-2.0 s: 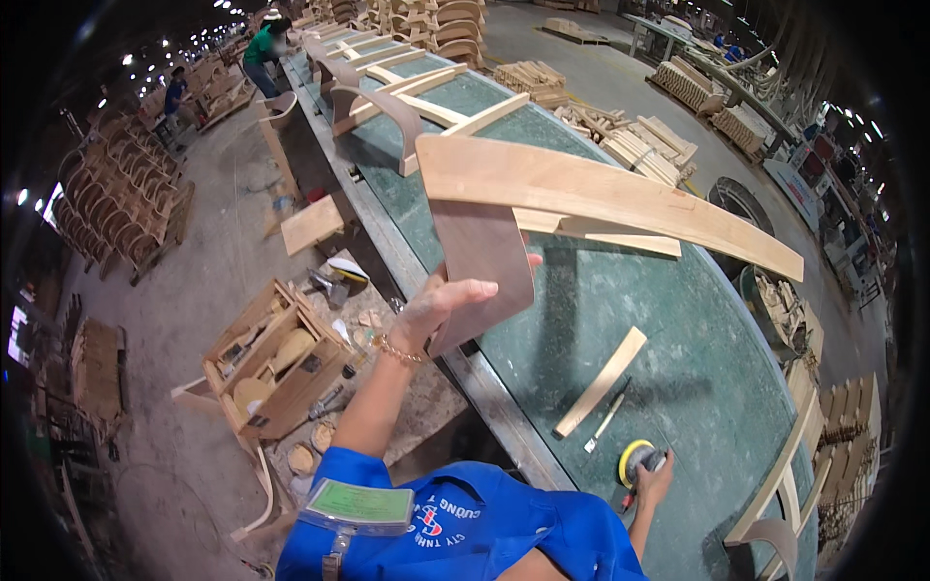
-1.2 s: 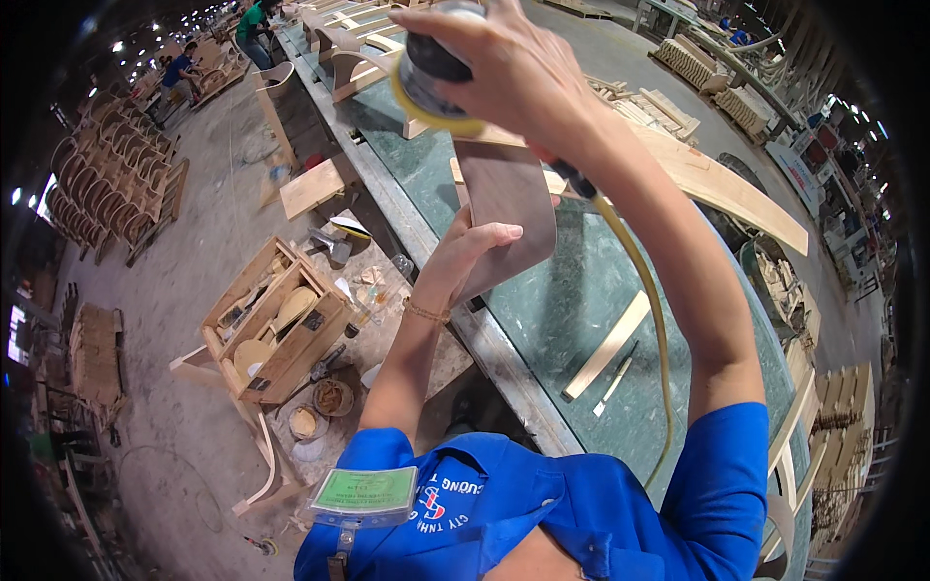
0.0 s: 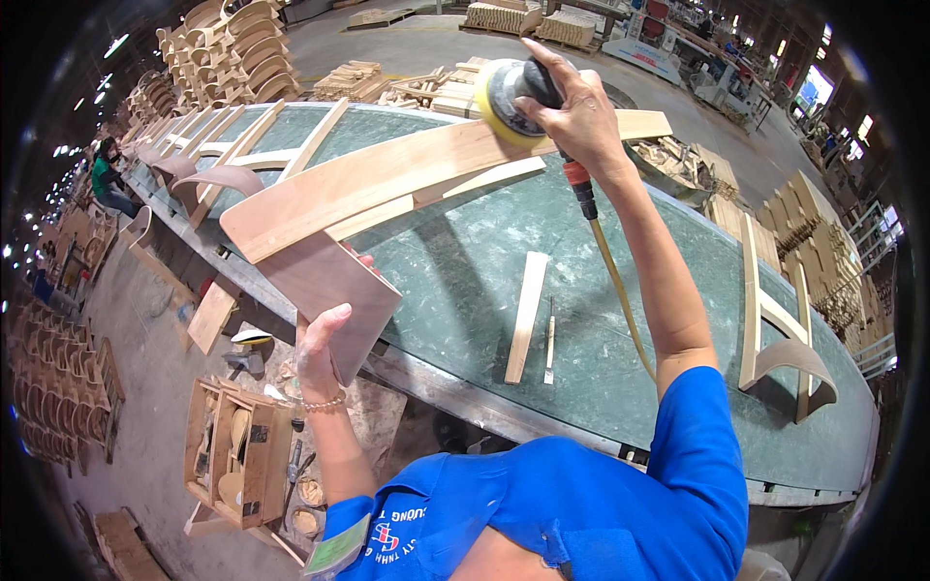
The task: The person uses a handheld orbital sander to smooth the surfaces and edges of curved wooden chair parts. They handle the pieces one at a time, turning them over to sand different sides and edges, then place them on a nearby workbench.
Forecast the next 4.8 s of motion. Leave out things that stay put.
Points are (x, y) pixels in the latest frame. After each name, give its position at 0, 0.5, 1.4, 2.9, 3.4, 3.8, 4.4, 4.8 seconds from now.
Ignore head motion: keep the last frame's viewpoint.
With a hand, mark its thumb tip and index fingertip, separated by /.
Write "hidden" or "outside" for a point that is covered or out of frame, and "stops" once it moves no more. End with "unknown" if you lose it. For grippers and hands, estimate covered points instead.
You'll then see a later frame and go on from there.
wooden chair frame with curved backrest: (371, 203) (373, 205) (381, 206) (389, 208) (399, 207) (386, 225) (397, 209) (396, 216)
orbital sander with yellow pad: (520, 102) (524, 113) (493, 110) (544, 153) (579, 113) (406, 166) (485, 85) (461, 91)
left hand: (347, 310)/(340, 254) (345, 313)/(337, 254) (352, 311)/(344, 254) (354, 308)/(344, 254) (367, 315)/(357, 256) (356, 320)/(344, 267) (350, 294)/(337, 235) (350, 297)/(339, 240)
right hand: (518, 104)/(525, 43) (520, 120)/(522, 59) (495, 110)/(495, 48) (549, 164)/(543, 104) (577, 111)/(565, 56) (424, 174)/(368, 119) (494, 84)/(488, 27) (470, 81)/(457, 23)

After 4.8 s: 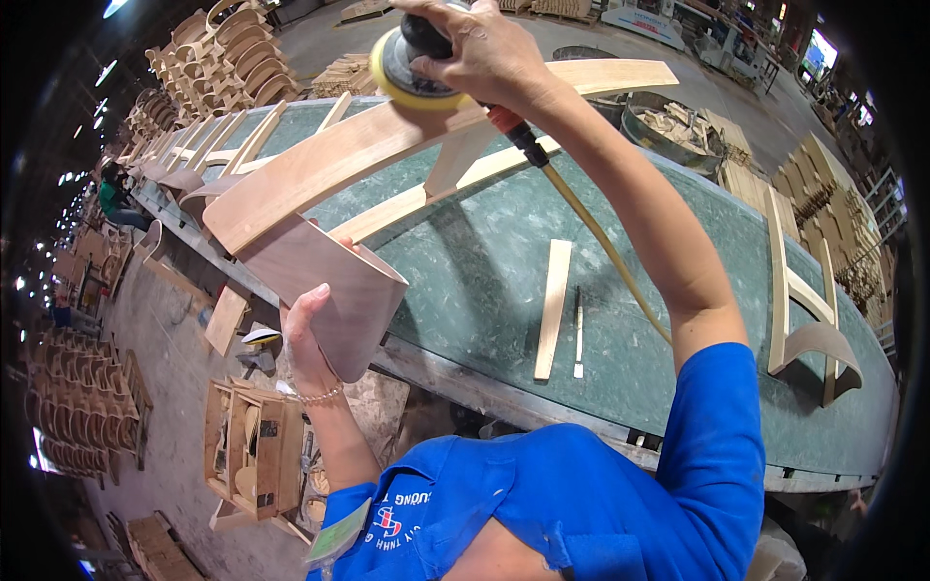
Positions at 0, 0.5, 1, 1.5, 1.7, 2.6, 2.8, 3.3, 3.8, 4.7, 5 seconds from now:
wooden chair frame with curved backrest: (371, 200) (373, 199) (383, 205) (393, 210) (393, 214) (388, 219) (397, 208) (433, 239) (463, 262) (461, 277) (463, 309)
orbital sander with yellow pad: (421, 62) (404, 60) (544, 66) (555, 75) (530, 70) (426, 152) (565, 108) (617, 216) (559, 276) (712, 304) (699, 354)
left hand: (325, 289)/(318, 231) (324, 287)/(317, 231) (342, 304)/(335, 244) (350, 317)/(334, 254) (349, 314)/(333, 253) (334, 314)/(317, 269) (266, 282)/(290, 251) (309, 319)/(341, 282) (330, 358)/(368, 310) (263, 402)/(275, 372) (310, 451)/(317, 418)
right hand: (428, 51)/outside (417, 52)/outside (549, 62)/(550, 9) (554, 72)/(559, 12) (547, 63)/(541, 5) (443, 164)/(401, 98) (562, 117)/(556, 48) (610, 242)/(605, 171) (558, 307)/(561, 252) (711, 307)/(743, 282) (724, 329)/(743, 311)

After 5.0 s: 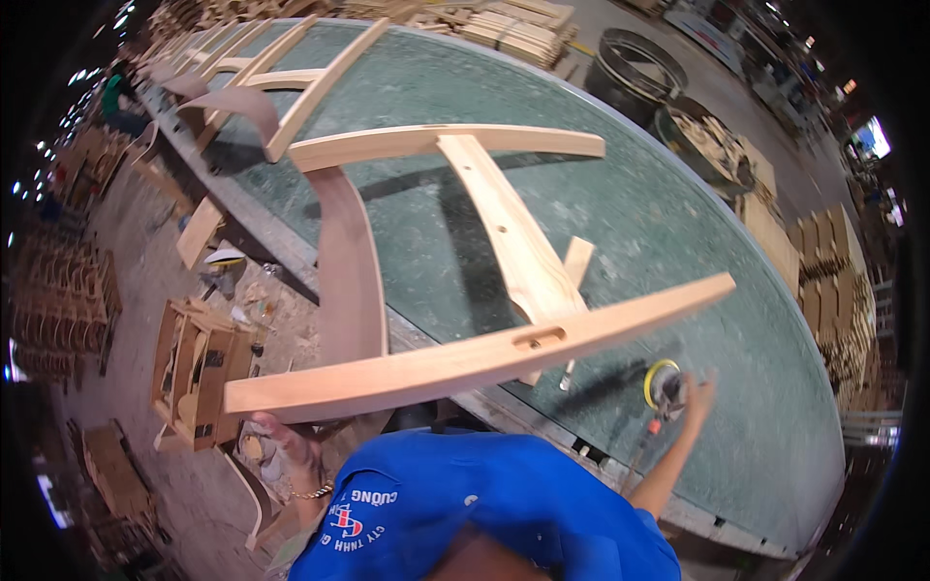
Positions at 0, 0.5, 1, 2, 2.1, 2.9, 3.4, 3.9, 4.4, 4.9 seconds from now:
wooden chair frame with curved backrest: (436, 283) (424, 272) (351, 324) (529, 505) (519, 503) (493, 490) (494, 490) (489, 477) (476, 481) (479, 486)
orbital sander with yellow pad: (666, 389) hidden hidden (671, 436) (671, 436) (671, 436) (671, 436) (671, 436) (633, 430) (369, 496)
left hand: (248, 417)/(260, 375) (377, 402)/(371, 389) (324, 437)/(325, 393) (366, 514)/(390, 490) (366, 506)/(390, 481) (381, 456)/(385, 443) (364, 465)/(366, 458) (366, 471)/(363, 458) (369, 471)/(370, 465) (380, 493)/(375, 466)
right hand: (694, 367)/(717, 355) (498, 186)/(493, 215) (358, 386)/(369, 372) (575, 570)/(573, 561) (557, 559)/(553, 549) (548, 567)/(550, 558) (563, 555)/(563, 544) (672, 445)/(691, 433) (651, 411)/(671, 386) (392, 488)/(371, 458)

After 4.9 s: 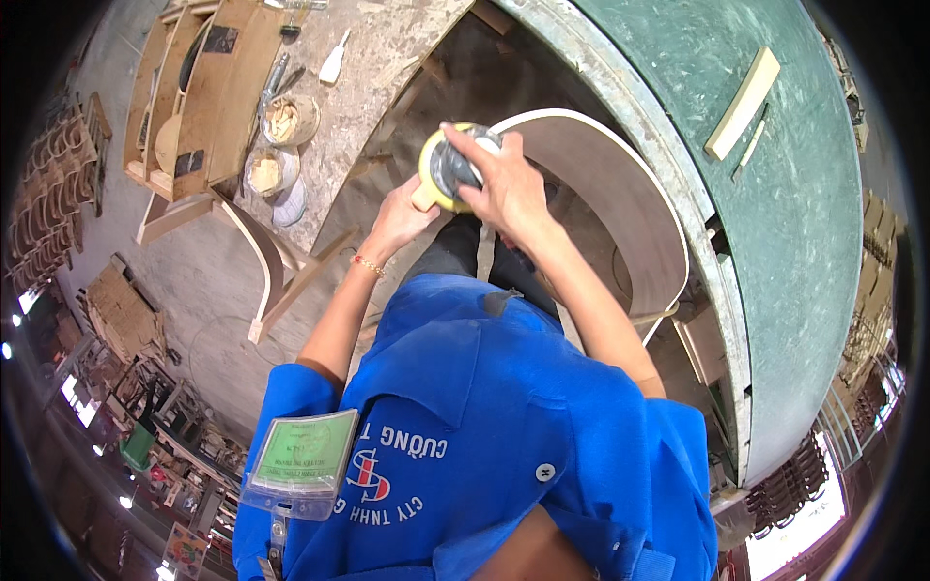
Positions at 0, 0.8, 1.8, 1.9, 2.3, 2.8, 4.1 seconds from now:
wooden chair frame with curved backrest: (581, 218) (576, 223) (572, 224) (571, 225) (569, 225) (573, 213) (560, 227)
orbital sander with yellow pad: (459, 166) (432, 155) (433, 151) (430, 152) (434, 148) (453, 137) (498, 128)
right hand: (470, 189)/(453, 130) (473, 163)/(465, 102) (477, 165)/(463, 105) (476, 165)/(461, 105) (474, 167)/(459, 108) (474, 165)/(476, 115) (493, 121)/(454, 89)

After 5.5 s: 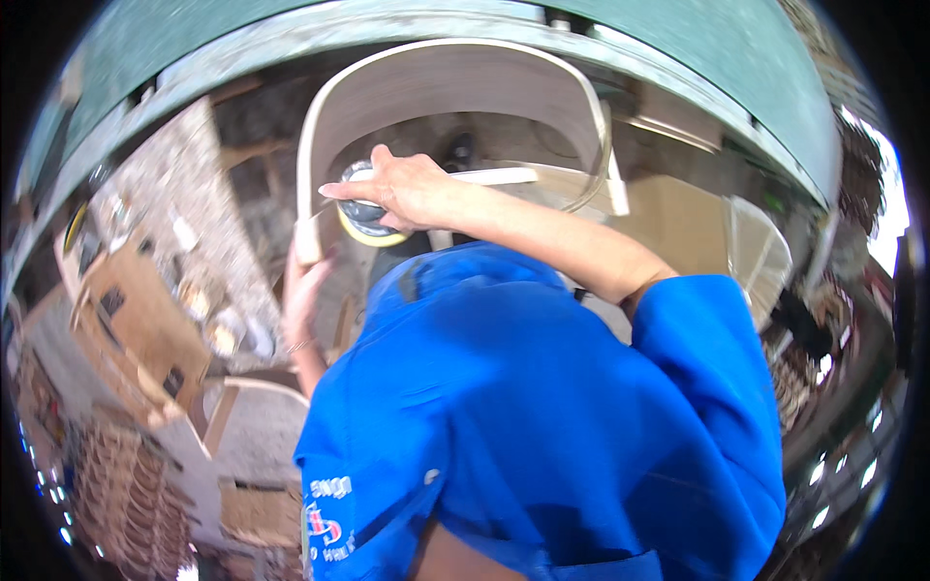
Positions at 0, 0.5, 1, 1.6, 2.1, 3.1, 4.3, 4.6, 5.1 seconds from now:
orbital sander with yellow pad: (373, 203) (628, 167) (613, 149) (637, 132) (619, 157) (653, 201) (629, 219) (631, 189) (620, 133)
left hand: (330, 262)/(311, 224) (294, 217)/(298, 215) stops
right hand: (388, 218)/(325, 195) (627, 180)/(634, 138) (617, 172)/(616, 127) (636, 154)/(641, 113) (620, 180)/(622, 138) (650, 221)/(660, 178) (629, 242)/(636, 196) (630, 208)/(639, 164) (624, 163)/(627, 118)

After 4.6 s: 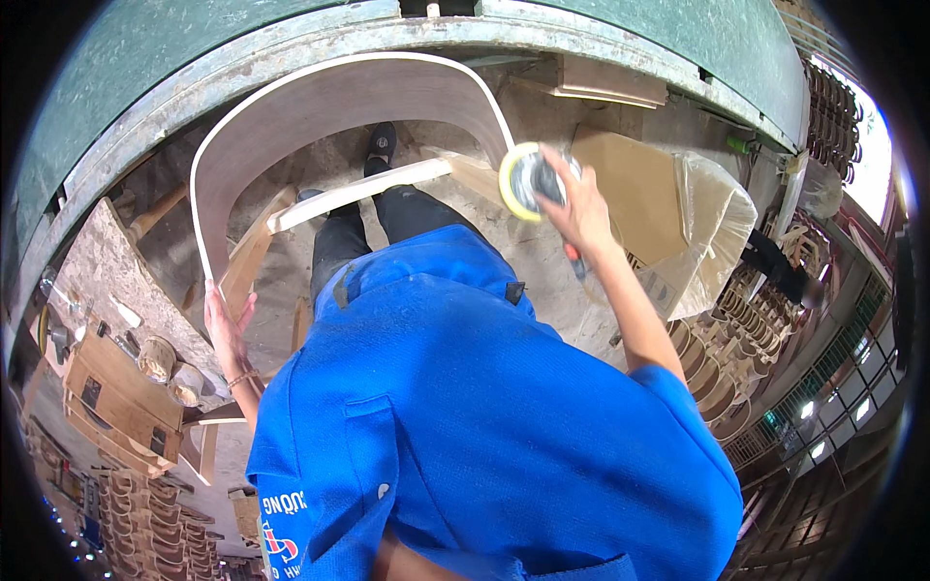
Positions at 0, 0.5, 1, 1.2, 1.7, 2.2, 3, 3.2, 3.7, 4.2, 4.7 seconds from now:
orbital sander with yellow pad: (538, 182) (520, 119) outside (248, 40) stops
thin chisel with taped handle: hidden hidden outside outside outside (170, 18) (134, 298) (135, 309) (141, 316) (142, 322) (144, 313)
pale wooden slat: hidden hidden hidden hidden hidden outside (502, 133) (466, 187) (323, 280) (160, 405) (155, 389)
left hand: (209, 286)/(215, 276) (202, 285)/(211, 273) (205, 264)/(203, 259) (190, 273)/(179, 262) (329, 10)/outside (202, 88)/(213, 68) (191, 271)/(193, 247) (192, 270)/(194, 247) (198, 271)/(200, 247) stops
right hand: (540, 202)/(545, 151) (528, 151)/(524, 101) (278, 8)/outside outside outside outside (476, 127)/(504, 58) (451, 189)/(490, 110) (365, 292)/(373, 181) (267, 392)/(191, 320) (198, 350)/(118, 269)

